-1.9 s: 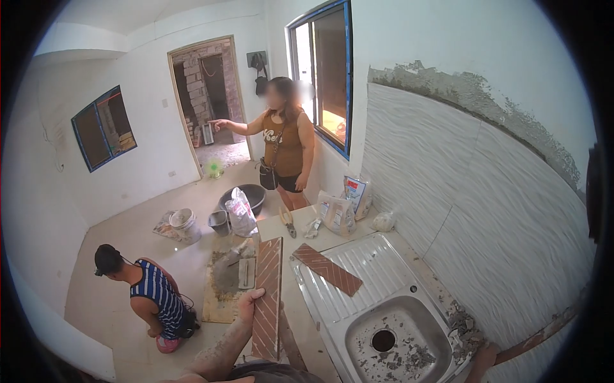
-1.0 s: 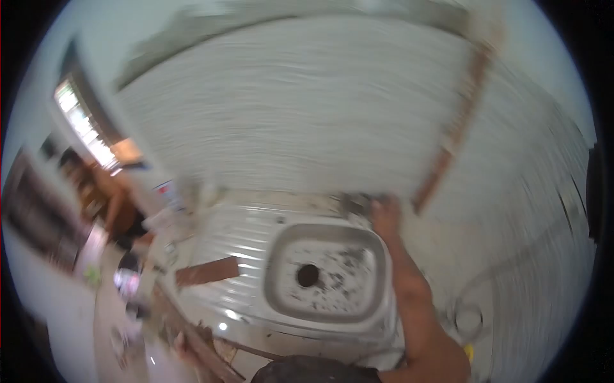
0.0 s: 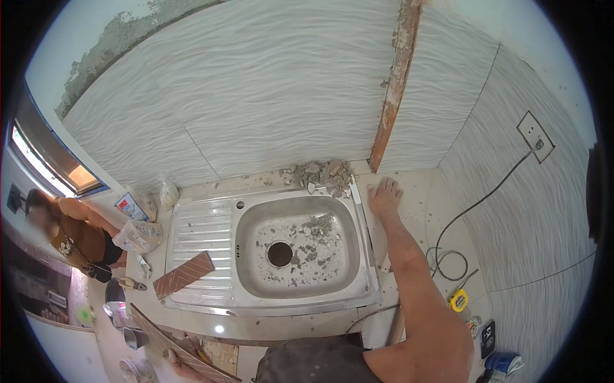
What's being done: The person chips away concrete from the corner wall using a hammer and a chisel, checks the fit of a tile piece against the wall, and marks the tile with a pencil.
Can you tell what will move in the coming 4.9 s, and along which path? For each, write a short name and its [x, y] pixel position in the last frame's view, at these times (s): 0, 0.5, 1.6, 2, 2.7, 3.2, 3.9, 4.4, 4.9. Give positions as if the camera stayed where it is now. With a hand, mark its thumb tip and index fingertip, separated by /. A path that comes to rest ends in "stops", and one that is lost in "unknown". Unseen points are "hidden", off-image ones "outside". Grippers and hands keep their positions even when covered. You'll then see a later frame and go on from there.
rectangular tile strip: [176, 350] [174, 351] [163, 345] [168, 342] [224, 330] [259, 318] [383, 207] [405, 158] [384, 135]
yellow pencil: [196, 347] [196, 347] hidden hidden hidden [302, 312] [418, 226] [437, 157] [406, 131]
left hand: [169, 348]/[171, 340] [168, 357]/[171, 347] [168, 348]/[175, 338] [167, 344]/[175, 335] [202, 330]/[218, 312] [250, 321]/[261, 299] [380, 229]/[373, 201] [387, 188]/[373, 162] [378, 166]/[367, 149]
right hand: [370, 189]/[382, 177] [376, 185]/[375, 170] [372, 93]/[389, 81] [373, 90]/[378, 89] [265, 336]/[257, 340] [292, 333]/[285, 328] [382, 227]/[397, 215] [419, 153]/[422, 156] [390, 129]/[395, 133]

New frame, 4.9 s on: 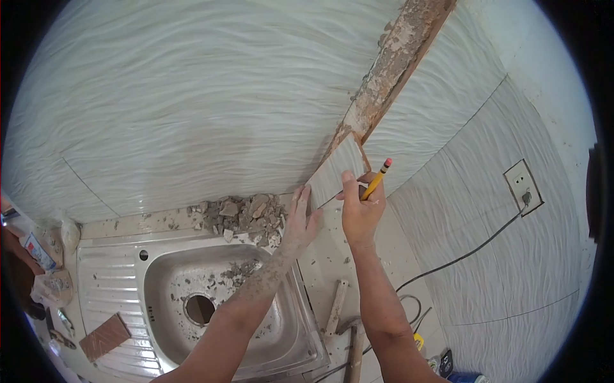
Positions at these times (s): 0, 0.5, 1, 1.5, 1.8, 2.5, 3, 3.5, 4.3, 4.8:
rectangular tile strip: [335, 173] [334, 163] [330, 165] [330, 167] [327, 168] [331, 165] stops
yellow pencil: [376, 181] [369, 162] [364, 160] [368, 162] [365, 162] [366, 166] [361, 170] [411, 193] [405, 174] [405, 170]
right hand: [350, 174]/[355, 178] [344, 162]/[351, 171] [341, 159]/[346, 168] [341, 159]/[347, 169] [340, 160]/[348, 170] [344, 160]/[351, 172] [341, 164]/[350, 174] [420, 169]/[391, 167] [382, 153]/[377, 148] [381, 150]/[375, 150]

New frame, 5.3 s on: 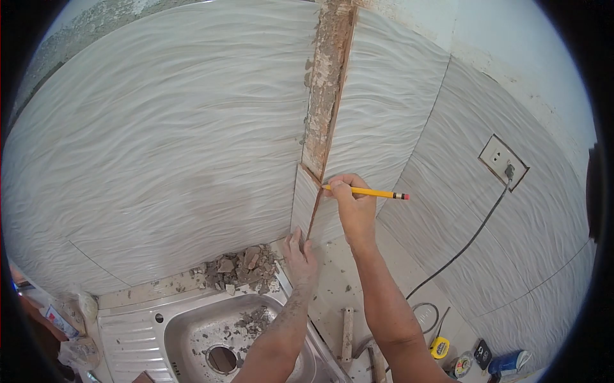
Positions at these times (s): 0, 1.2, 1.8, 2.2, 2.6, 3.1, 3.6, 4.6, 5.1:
rectangular tile strip: [305, 202] [306, 202] [306, 202] [306, 202] [306, 202] [307, 201] [307, 202] [304, 223] outside
yellow pencil: [366, 191] [366, 190] [366, 189] [366, 188] [366, 188] [366, 186] [365, 186] [317, 239] hidden
right hand: [337, 182]/[330, 183] [335, 181]/[329, 182] [335, 180]/[328, 182] [335, 180]/[328, 182] [335, 180]/[329, 182] [335, 178]/[329, 181] [335, 178]/[329, 182] [306, 230]/[316, 227] unknown

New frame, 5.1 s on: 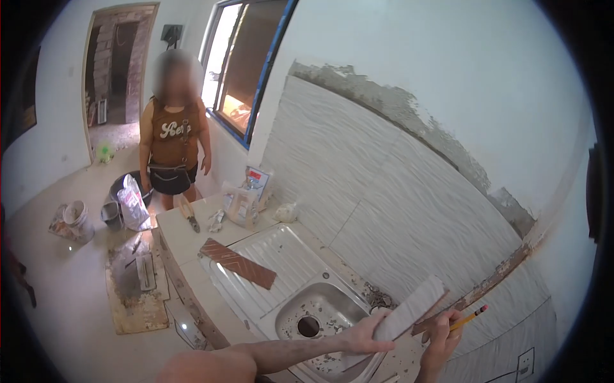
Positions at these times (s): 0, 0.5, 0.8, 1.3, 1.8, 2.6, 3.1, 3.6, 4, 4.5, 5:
rectangular tile strip: [398, 321] [304, 295] [277, 297] [290, 336] [301, 354] [287, 329] [287, 318] [308, 320] [341, 335] [318, 349] [340, 347]
yellow pencil: [464, 321] [369, 375] outside outside outside outside outside [370, 369] outside outside outside
left hand: [393, 346]/[395, 314] [309, 305]/[309, 292] [281, 287]/[296, 288] [292, 297]/[299, 317] [303, 326]/[316, 328] [288, 310]/[293, 309] [299, 312]/[282, 298] [315, 302]/[314, 300] [315, 324]/[317, 313] [320, 363]/[344, 344] [345, 359]/[366, 343]
right hand: [445, 317]/[442, 319] [355, 369]/[350, 368] [337, 380]/[328, 377] outside outside outside/[299, 379] [320, 380]/[316, 378] [333, 368]/[342, 354] [350, 360]/[362, 351] [348, 378]/[350, 363] [380, 381]/[373, 368]

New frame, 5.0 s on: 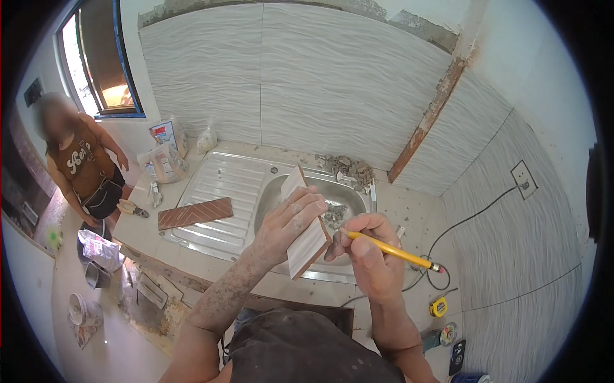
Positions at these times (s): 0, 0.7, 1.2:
rectangular tile strip: [304, 223] [311, 211] [307, 213]
yellow pencil: [392, 250] [403, 234] [397, 241]
left hand: [321, 233]/[325, 203] [323, 216]/[331, 188] [322, 222]/[327, 191]
right hand: [363, 238]/[347, 226] [369, 227]/[357, 213] [354, 235]/[348, 221]

